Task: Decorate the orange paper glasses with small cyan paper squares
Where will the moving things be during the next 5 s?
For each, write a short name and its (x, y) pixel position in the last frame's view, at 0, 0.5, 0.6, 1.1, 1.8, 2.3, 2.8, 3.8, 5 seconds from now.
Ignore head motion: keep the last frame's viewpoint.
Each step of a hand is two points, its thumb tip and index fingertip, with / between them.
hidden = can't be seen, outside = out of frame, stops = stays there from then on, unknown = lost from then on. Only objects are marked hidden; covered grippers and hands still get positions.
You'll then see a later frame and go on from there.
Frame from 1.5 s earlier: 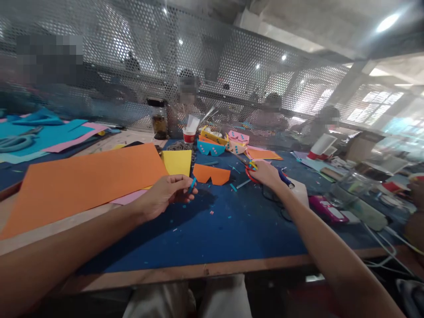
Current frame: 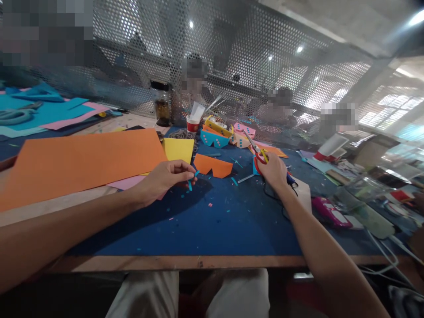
red and yellow scissors: (258, 154) (263, 155) (262, 156) (260, 158) (259, 158) (258, 159) (251, 161) (244, 161) (246, 165)
thin cyan paper strip: (195, 176) (196, 178) (195, 178) (194, 184) (200, 190) hidden hidden (196, 177) (200, 180)
left hand: (198, 175)/(194, 175) (198, 181)/(196, 174) (197, 182)/(196, 174) (196, 184)/(196, 174) (197, 190)/(198, 188) (201, 196)/(206, 191) (199, 193)/(203, 194) (198, 179)/(198, 176) (202, 187)/(202, 178)
right hand: (258, 158)/(260, 153) (264, 157)/(267, 160) (264, 159)/(267, 161) (261, 162)/(265, 162) (262, 163)/(264, 163) (259, 166)/(262, 164) (250, 164)/(252, 162) (245, 166)/(245, 164) (207, 175)/(208, 180)

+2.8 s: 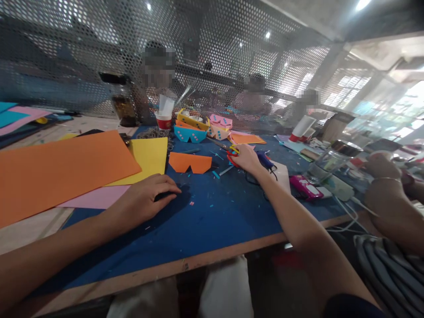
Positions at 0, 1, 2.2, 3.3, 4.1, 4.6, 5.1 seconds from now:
thin cyan paper strip: hidden (171, 178) (175, 180) (176, 179) (175, 183) (173, 178) (176, 189)
left hand: (177, 194)/(182, 194) (173, 180)/(174, 176) (178, 187)/(178, 177) (177, 187)/(173, 185) (176, 184)/(173, 189) (174, 183)/(174, 183) (175, 185)/(172, 190)
right hand: (230, 155)/(232, 152) (226, 158)/(226, 156) (182, 174)/(184, 179) (184, 172)/(186, 176) (177, 182)/(180, 185) (177, 181)/(178, 184) (176, 182)/(178, 178)

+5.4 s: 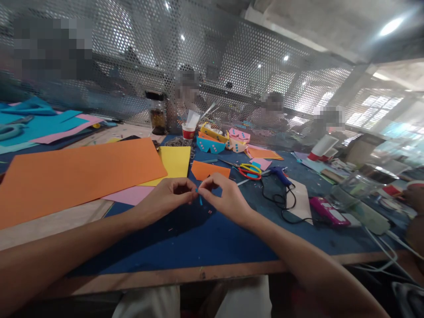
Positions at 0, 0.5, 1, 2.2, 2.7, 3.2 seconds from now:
red and yellow scissors: (244, 169) (244, 169) (244, 169) (241, 168) (243, 168) (253, 157)
thin cyan paper strip: (200, 198) (202, 199) (201, 191) (184, 174) (184, 176) (178, 172)
left hand: (199, 194)/(197, 198) (201, 197)/(200, 199) (202, 194)/(197, 199) (185, 176)/(181, 180) (184, 178)/(181, 180) (175, 173)/(174, 172)
right hand: (200, 190)/(201, 191) (200, 189)/(201, 189) (202, 185)/(202, 187) (251, 172)/(251, 169) (250, 172)/(250, 170) (254, 164)/(256, 163)

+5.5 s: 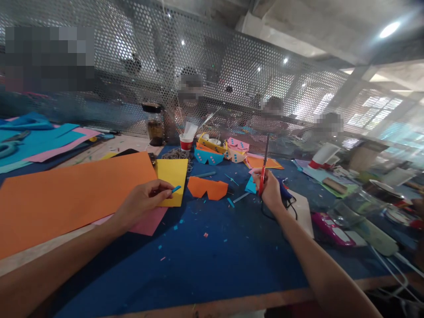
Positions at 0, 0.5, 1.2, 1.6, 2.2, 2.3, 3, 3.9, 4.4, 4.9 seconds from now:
red and yellow scissors: hidden (264, 170) (250, 176) (207, 189) (214, 190) (213, 191) (212, 191) (206, 192) (198, 201) (202, 200)
thin cyan paper strip: (176, 189) (176, 189) (180, 193) (187, 210) (189, 210) (188, 212) (189, 210) (180, 192) (181, 195) (185, 197)
left hand: (174, 190)/(173, 190) (174, 191)/(174, 190) (179, 195)/(178, 194) (186, 209)/(185, 208) (187, 212)/(186, 215) (187, 213)/(185, 217) (187, 210)/(183, 218) (176, 196)/(172, 204) (180, 197)/(174, 207) (181, 199)/(176, 207)

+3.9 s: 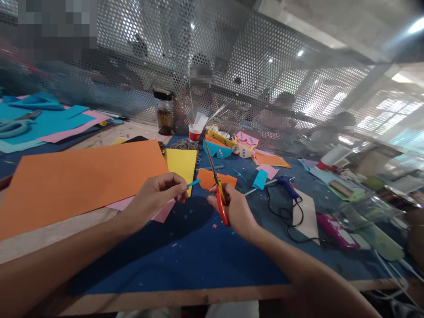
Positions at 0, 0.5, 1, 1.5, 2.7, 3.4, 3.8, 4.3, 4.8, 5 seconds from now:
red and yellow scissors: (217, 185) (208, 193) (213, 192) (219, 187) (228, 183) (253, 175) (257, 178) stops
thin cyan paper strip: (193, 183) (194, 186) (196, 188) (198, 189) (198, 191) (192, 180) (189, 176) stops
left hand: (189, 186)/(186, 194) (193, 187)/(186, 197) (193, 189)/(188, 197) (195, 191)/(189, 198) (194, 191)/(190, 197) (188, 182)/(184, 186) (185, 178)/(182, 183) stops
right hand: (208, 199)/(212, 194) (207, 208)/(206, 202) (205, 204)/(207, 200) (207, 199)/(210, 195) (213, 191)/(215, 192) (238, 183)/(240, 184) stops

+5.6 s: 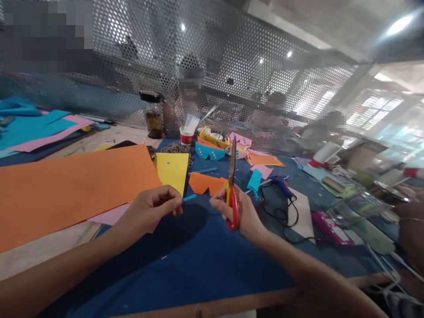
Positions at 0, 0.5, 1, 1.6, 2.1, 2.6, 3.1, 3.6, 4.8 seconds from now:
red and yellow scissors: (231, 188) (220, 191) (212, 194) (215, 193) (212, 194) (217, 193) (221, 191) (210, 192) (203, 230)
thin cyan paper strip: (189, 198) (195, 210) (194, 212) (195, 211) (195, 213) (195, 211) (195, 209) (174, 180) (196, 212)
left hand: (184, 197)/(180, 207) (191, 210)/(188, 217) (195, 215)/(192, 222) (193, 213)/(190, 220) (195, 217)/(193, 220) (193, 213)/(190, 218) (194, 210)/(189, 214) (172, 185)/(170, 189) (190, 211)/(189, 216)
right hand: (214, 202)/(222, 199) (198, 206)/(207, 203) (195, 210)/(204, 206) (196, 209)/(205, 205) (195, 211)/(203, 206) (197, 207)/(207, 204) (199, 204)/(209, 203) (209, 207)/(213, 204) (194, 218)/(197, 210)

